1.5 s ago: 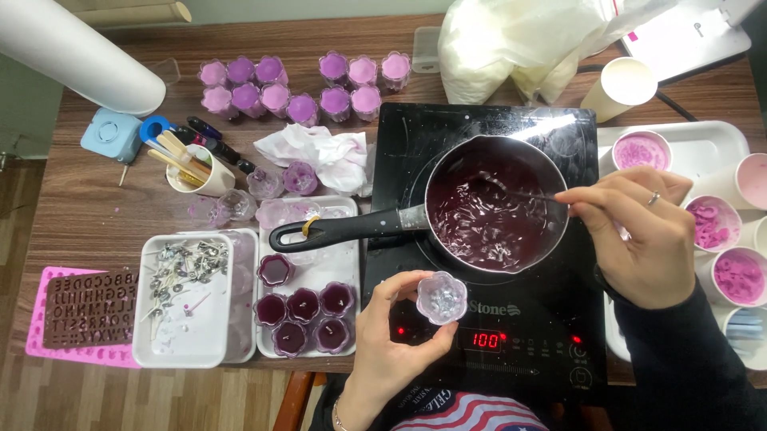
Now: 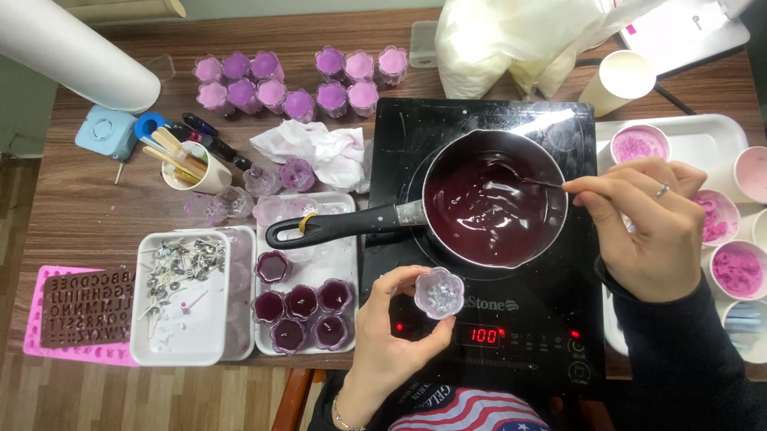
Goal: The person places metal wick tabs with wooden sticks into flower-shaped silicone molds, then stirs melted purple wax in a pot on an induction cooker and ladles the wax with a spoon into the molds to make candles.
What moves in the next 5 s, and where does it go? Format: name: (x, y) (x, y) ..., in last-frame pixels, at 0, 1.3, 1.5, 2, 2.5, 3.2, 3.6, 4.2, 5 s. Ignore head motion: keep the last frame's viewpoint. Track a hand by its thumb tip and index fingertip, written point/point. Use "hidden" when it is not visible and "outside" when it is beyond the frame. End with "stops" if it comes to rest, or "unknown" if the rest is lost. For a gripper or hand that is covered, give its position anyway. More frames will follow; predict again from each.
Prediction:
metal spoon: (542, 183) (536, 213) (553, 197) (591, 165) (573, 193) (579, 206) (552, 203) (534, 224) (582, 167)
clear flower-shaped candle mold: (439, 293) (449, 283) (457, 262) (478, 223) (481, 219) (476, 230) (443, 255) (443, 266) (476, 235)
left hand: (451, 320)/(420, 267) (464, 310)/(422, 259) (472, 290)/(432, 236) (487, 249)/(437, 192) (495, 238)/(438, 175) (489, 254)/(430, 190) (460, 279)/(392, 227) (459, 290)/(403, 238) (489, 261)/(440, 201)
right hand: (579, 191)/(574, 192) (635, 200)/(615, 203) (661, 189)/(640, 193) (734, 153)/(703, 173) (715, 185)/(683, 195) (737, 225)/(693, 226) (655, 200)/(631, 205) (604, 208)/(584, 206) (705, 170)/(683, 183)

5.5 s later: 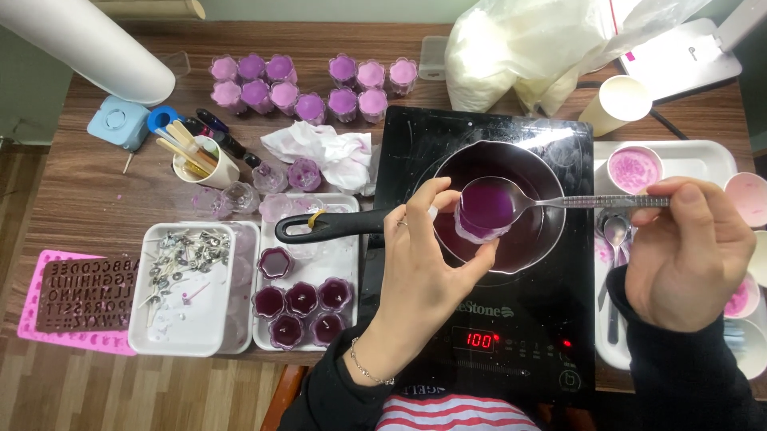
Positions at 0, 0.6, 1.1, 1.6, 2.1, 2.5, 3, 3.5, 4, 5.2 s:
metal spoon: (563, 202) (566, 220) (572, 212) (544, 206) (527, 221) (551, 194) (574, 178) (565, 195) (563, 219) (534, 210)
clear flower-shaped candle mold: (478, 223) (474, 222) (469, 228) (447, 231) (443, 231) (453, 229) (478, 217) (474, 221) (472, 221) (454, 219)
left hand: (491, 246)/(444, 177) (484, 244)/(430, 178) (479, 254)/(425, 186) (458, 260)/(399, 199) (456, 260)/(394, 200) (465, 258)/(411, 197) (492, 242)/(437, 173) (486, 245)/(426, 174) (483, 245)/(424, 176) (466, 248)/(404, 181)
right hand: (684, 198)/(656, 209) (742, 252)/(683, 249) (726, 223)/(691, 232) (626, 202)/(606, 207) (608, 203)/(589, 202) (649, 190)/(632, 197) (694, 162)/(666, 179) (699, 186)/(674, 197) (724, 232)/(678, 225) (617, 193)/(598, 192)

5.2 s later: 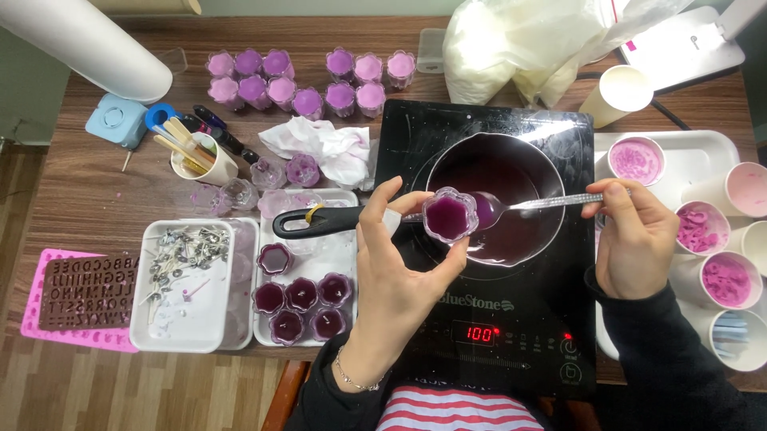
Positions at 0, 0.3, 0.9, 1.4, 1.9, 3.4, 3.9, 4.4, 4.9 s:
metal spoon: (532, 205) (551, 186) (564, 186) (555, 206) (557, 213) (542, 196) (577, 164) (555, 190) (557, 215)
clear flower-shaped candle mold: (449, 215) (453, 217) (468, 215) (465, 216) (464, 219) (458, 218) (467, 215) stops
left hand: (462, 244)/(398, 178) (466, 245)/(403, 179) (483, 238)/(425, 170) (479, 239)/(421, 172) (477, 242)/(420, 174) (474, 245)/(407, 175) (480, 239)/(426, 170) (485, 237)/(428, 168) (482, 242)/(416, 172)
right hand: (615, 186)/(596, 186) (648, 180)/(631, 181) (684, 176)/(665, 188) (693, 210)/(661, 218) (695, 226)/(661, 221) (635, 181)/(618, 188) (690, 153)/(669, 169) (674, 173)/(651, 185) (705, 219)/(676, 215)

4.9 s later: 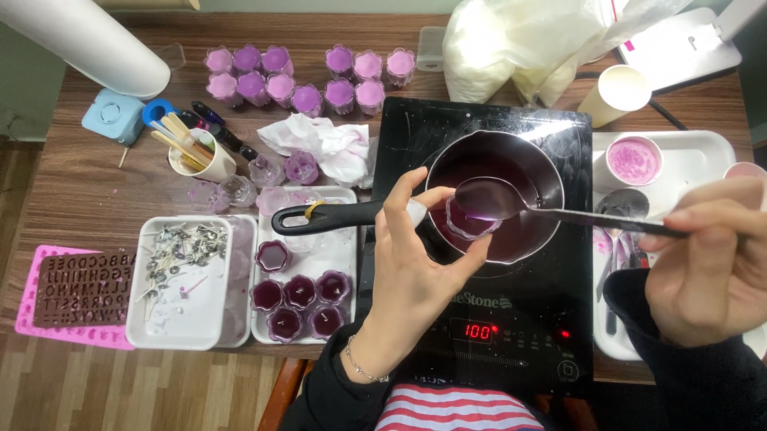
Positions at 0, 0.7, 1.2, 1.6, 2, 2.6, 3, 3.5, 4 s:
metal spoon: (561, 214) (564, 223) (569, 175) (532, 201) (546, 187) (580, 166) (551, 189) (504, 209) (507, 219)
clear flower-shaped candle mold: (472, 217) (470, 217) (468, 216) (467, 215) (460, 214) (468, 221) (465, 236) (434, 261) (397, 274)
left hand: (486, 240)/(421, 169) (481, 239)/(421, 183) (480, 241)/(425, 185) (478, 240)/(422, 183) (473, 239)/(416, 185) (480, 247)/(426, 190) (477, 263)/(418, 206) (447, 286)/(385, 232) (411, 297)/(351, 248)
right hand: (710, 220)/(681, 215) (712, 262)/(701, 249) (681, 170)/(653, 181) (607, 183)/(588, 188) (640, 173)/(623, 177) (699, 154)/(672, 171) (628, 182)/(606, 186) (535, 243)/(529, 235) (529, 272)/(529, 256)

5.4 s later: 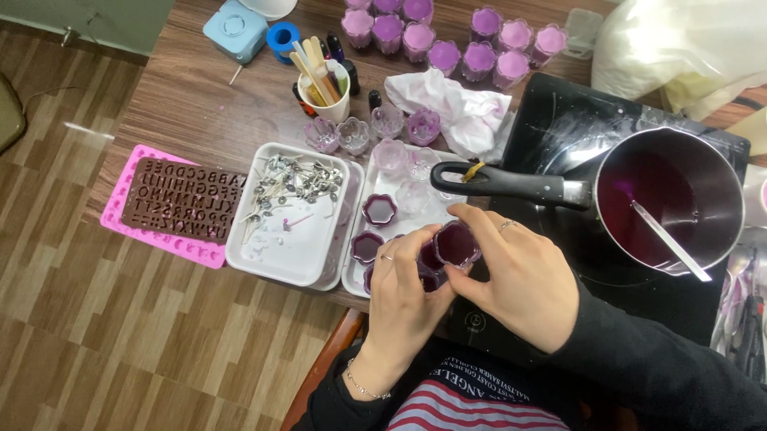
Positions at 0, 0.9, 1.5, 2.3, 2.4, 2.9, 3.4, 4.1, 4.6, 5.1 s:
clear flower-shaped candle mold: (457, 243) (422, 219) (423, 211) (441, 215) (442, 214) (443, 214) (428, 210) (422, 212) (421, 212) (419, 204)
clear flower-shaped candle mold: (413, 199) (413, 199) (413, 199) (422, 189) (422, 189) (419, 180) (398, 172) (389, 175) (388, 176) (396, 203)
left hand: (461, 264)/(428, 230) (390, 239)/(383, 203) (381, 216)/(383, 190) (409, 203)/(407, 211) (406, 207)/(408, 211) (410, 199)/(412, 193) (389, 201)/(393, 184) (382, 206)/(382, 185) (383, 203)/(382, 184) (389, 228)/(386, 216)
right hand: (448, 270)/(453, 207) (416, 244)/(423, 195) (417, 236)/(425, 190) (434, 238)/(447, 193) (435, 239)/(448, 194) (436, 240)/(448, 190) (422, 233)/(432, 191) (419, 232)/(431, 200) (422, 232)/(432, 200) (441, 245)/(436, 208)

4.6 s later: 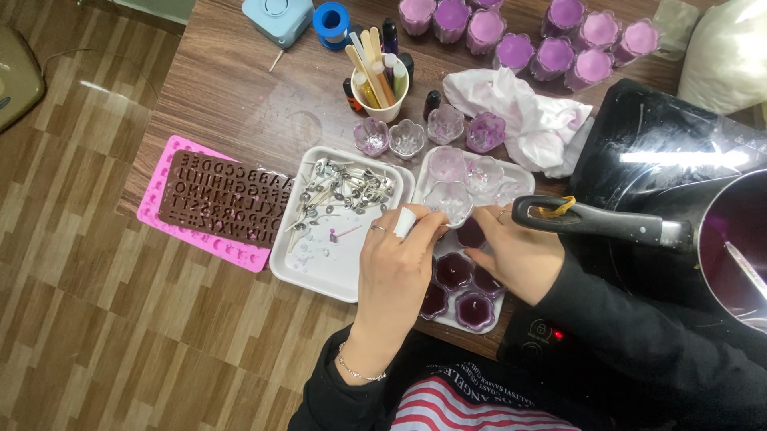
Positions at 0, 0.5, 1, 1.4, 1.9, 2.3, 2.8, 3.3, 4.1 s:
metal spoon: (748, 272) (748, 272) (748, 272) (748, 272) (748, 272) (747, 266) (748, 261) (759, 234) outside
clear flower-shaped candle mold: (448, 205) (461, 241) (538, 306) (596, 333) (668, 383) (657, 344) (640, 323) (669, 332) (664, 332)
left hand: (440, 233)/(440, 213) (451, 267)/(449, 255) (524, 335)/(526, 319) (598, 370)/(598, 297) (676, 430)/(677, 355) (673, 389)/(651, 319) (653, 366)/(635, 293) (675, 374)/(666, 300) (670, 369)/(661, 302)
right hand: (470, 252)/(482, 218) (499, 277)/(495, 236) (534, 338)/(539, 273) (593, 361)/(607, 299) (678, 400)/(694, 343) outside outside outside outside

